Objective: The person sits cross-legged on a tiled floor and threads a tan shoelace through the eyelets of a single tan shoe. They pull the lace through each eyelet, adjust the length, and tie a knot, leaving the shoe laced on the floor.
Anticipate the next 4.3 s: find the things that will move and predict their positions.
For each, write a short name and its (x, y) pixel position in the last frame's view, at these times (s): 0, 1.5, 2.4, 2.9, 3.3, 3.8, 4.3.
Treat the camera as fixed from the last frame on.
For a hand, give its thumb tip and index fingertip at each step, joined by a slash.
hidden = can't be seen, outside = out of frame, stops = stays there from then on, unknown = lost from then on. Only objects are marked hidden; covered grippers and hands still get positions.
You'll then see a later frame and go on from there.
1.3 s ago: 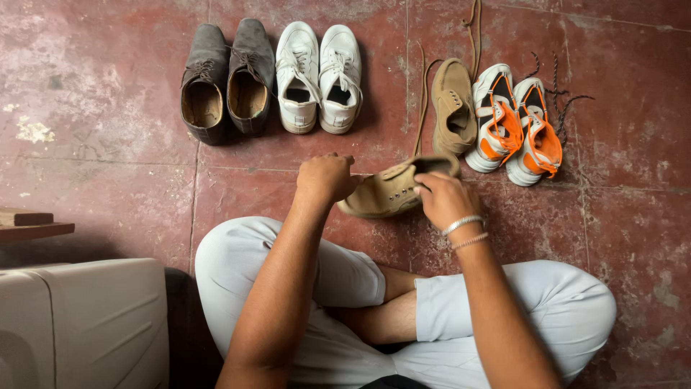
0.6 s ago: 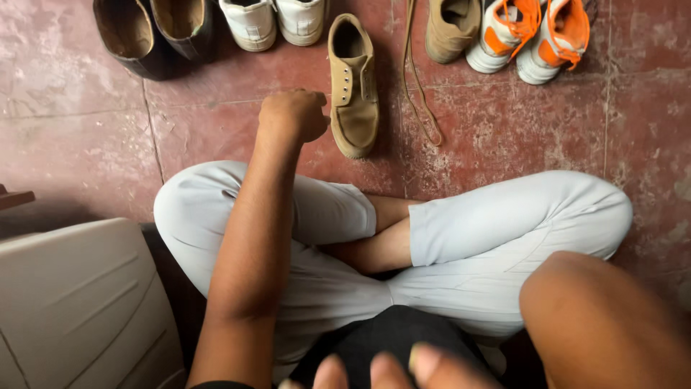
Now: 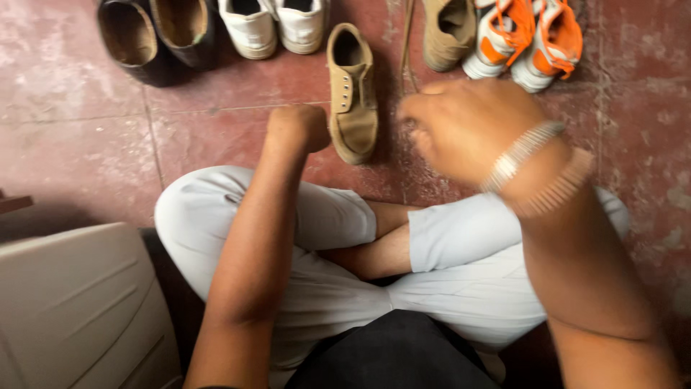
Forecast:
tan shoelace: (407, 59) (418, 105) (433, 45) (437, 116) (438, 107) (498, 119) (485, 126)
left hand: (319, 127)/(317, 126) (405, 138)/(393, 122) outside/(250, 9) (413, 131)/(399, 131) (374, 94)/(356, 106) (388, 109)/(382, 115) (351, 101)/(364, 71)
right hand: (428, 134)/(418, 121) (427, 137)/(423, 140) (551, 103)/(540, 107) (409, 153)/(408, 100) (465, 126)/(462, 126) (397, 139)/(389, 127) (400, 117)/(397, 113)

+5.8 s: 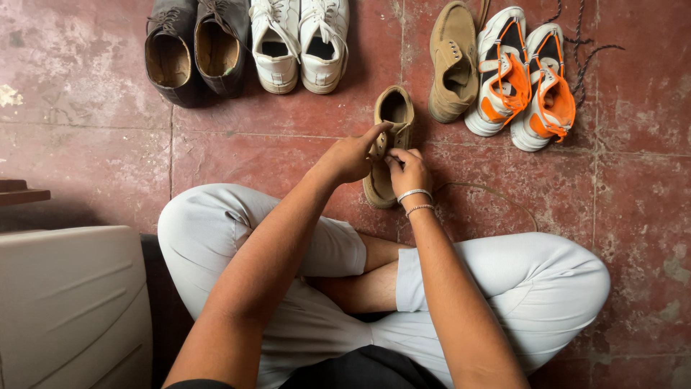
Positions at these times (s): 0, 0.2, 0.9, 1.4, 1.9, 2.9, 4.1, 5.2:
tan shoelace: (475, 186) (477, 187) (480, 189) (423, 157) (416, 143) (404, 163) (354, 125) (364, 183)
left hand: (368, 161)/(389, 121) (369, 162)/(389, 119) (369, 152)/(366, 149) (312, 95)/(301, 95) (174, 51)/(187, 48) (377, 119)/(370, 98) (261, 126)/(263, 146) (372, 167)/(362, 168)
right hand: (388, 157)/(389, 153) (386, 158)/(387, 152) (388, 165)/(393, 161) (508, 191)/(504, 180) (582, 189)/(570, 183) (439, 186)/(435, 186) (424, 182)/(428, 186) (403, 178)/(402, 169)

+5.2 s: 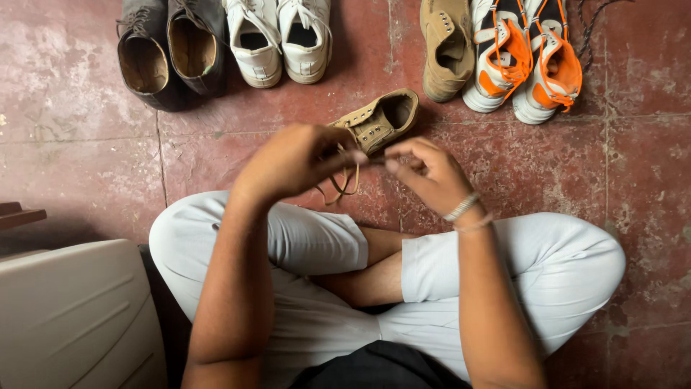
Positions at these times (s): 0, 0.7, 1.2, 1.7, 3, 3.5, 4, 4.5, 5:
tan suede shoe: (368, 130) (367, 148) (378, 144) (379, 141) (383, 144) stops
tan shoelace: (351, 179) (371, 152) (381, 172) (387, 183) (382, 188) (380, 192) (378, 192) (382, 188) (386, 183)
left hand: (354, 164)/(346, 164) (351, 141)/(352, 135) (366, 161)/(366, 156) (375, 158)/(376, 148) (378, 154)/(377, 154) (376, 157)/(375, 156) (379, 156)/(376, 155) (379, 164)/(380, 161) (383, 163)/(384, 163)

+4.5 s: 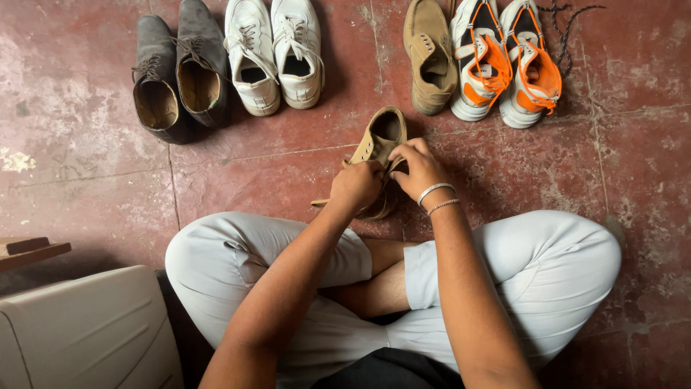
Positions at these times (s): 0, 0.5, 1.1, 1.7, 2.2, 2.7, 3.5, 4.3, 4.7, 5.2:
tan shoelace: (384, 198) (388, 193) (401, 180) (391, 181) (391, 181) (444, 201) (421, 195) (405, 177) (409, 175) (415, 174)
left hand: (379, 175)/(381, 173) (383, 174)/(384, 174) (301, 108)/(293, 117) (295, 144)/(277, 144) (360, 229)/(346, 215) (458, 332)/(429, 339) (155, 127)/(124, 139) (368, 178)/(367, 177) stops
right hand: (396, 174)/(396, 160) (395, 181)/(396, 179) (498, 178)/(502, 178) (536, 170)/(538, 174) (510, 176)/(510, 179) (514, 174)/(510, 170) (523, 169)/(524, 174) (415, 177)/(419, 176) (484, 181)/(494, 181) (558, 163)/(559, 168)

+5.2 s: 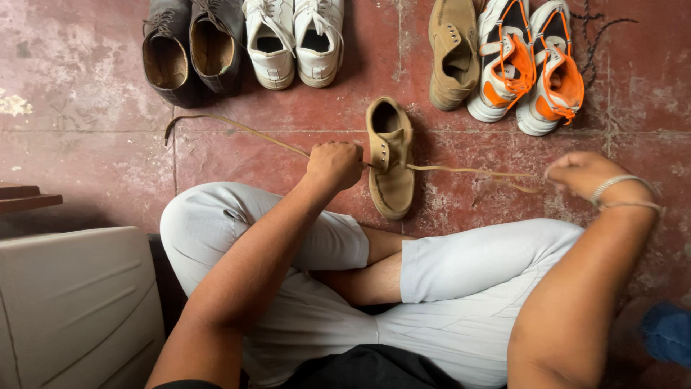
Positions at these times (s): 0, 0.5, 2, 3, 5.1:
tan suede shoe: (390, 158) (390, 158) (390, 159) (387, 160) (408, 173)
tan shoelace: (408, 166) (403, 166) (402, 170) (408, 170) (447, 191)
left hand: (365, 167)/(355, 163) (360, 167)/(359, 165) (387, 157)/(401, 138) (370, 154)/(372, 134) (39, 249)/(47, 255)
right hand: (548, 174)/(548, 179) (410, 170)/(419, 166) (406, 173)/(412, 169) (411, 177)/(417, 166) outside

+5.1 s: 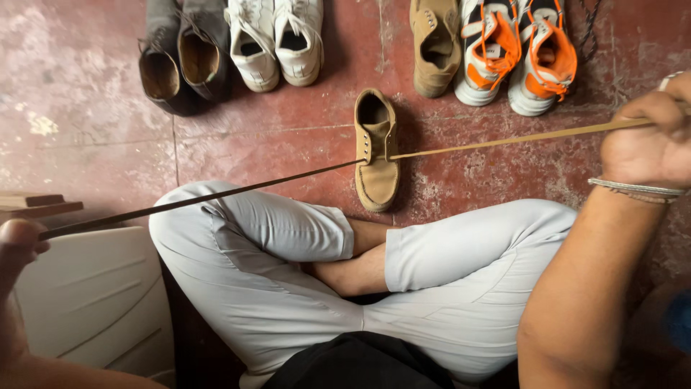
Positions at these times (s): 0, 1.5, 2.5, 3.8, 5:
tan shoelace: (392, 158) (415, 282) (483, 236) (500, 282) (400, 198)
left hand: (41, 222)/(53, 229) (408, 278)/(422, 221) (476, 342)/(489, 309) (469, 329)/(466, 292) (274, 145)/(285, 168)
right hand: outside (481, 234)/(481, 196) (427, 251)/(432, 198) (327, 175)/(322, 145) outside

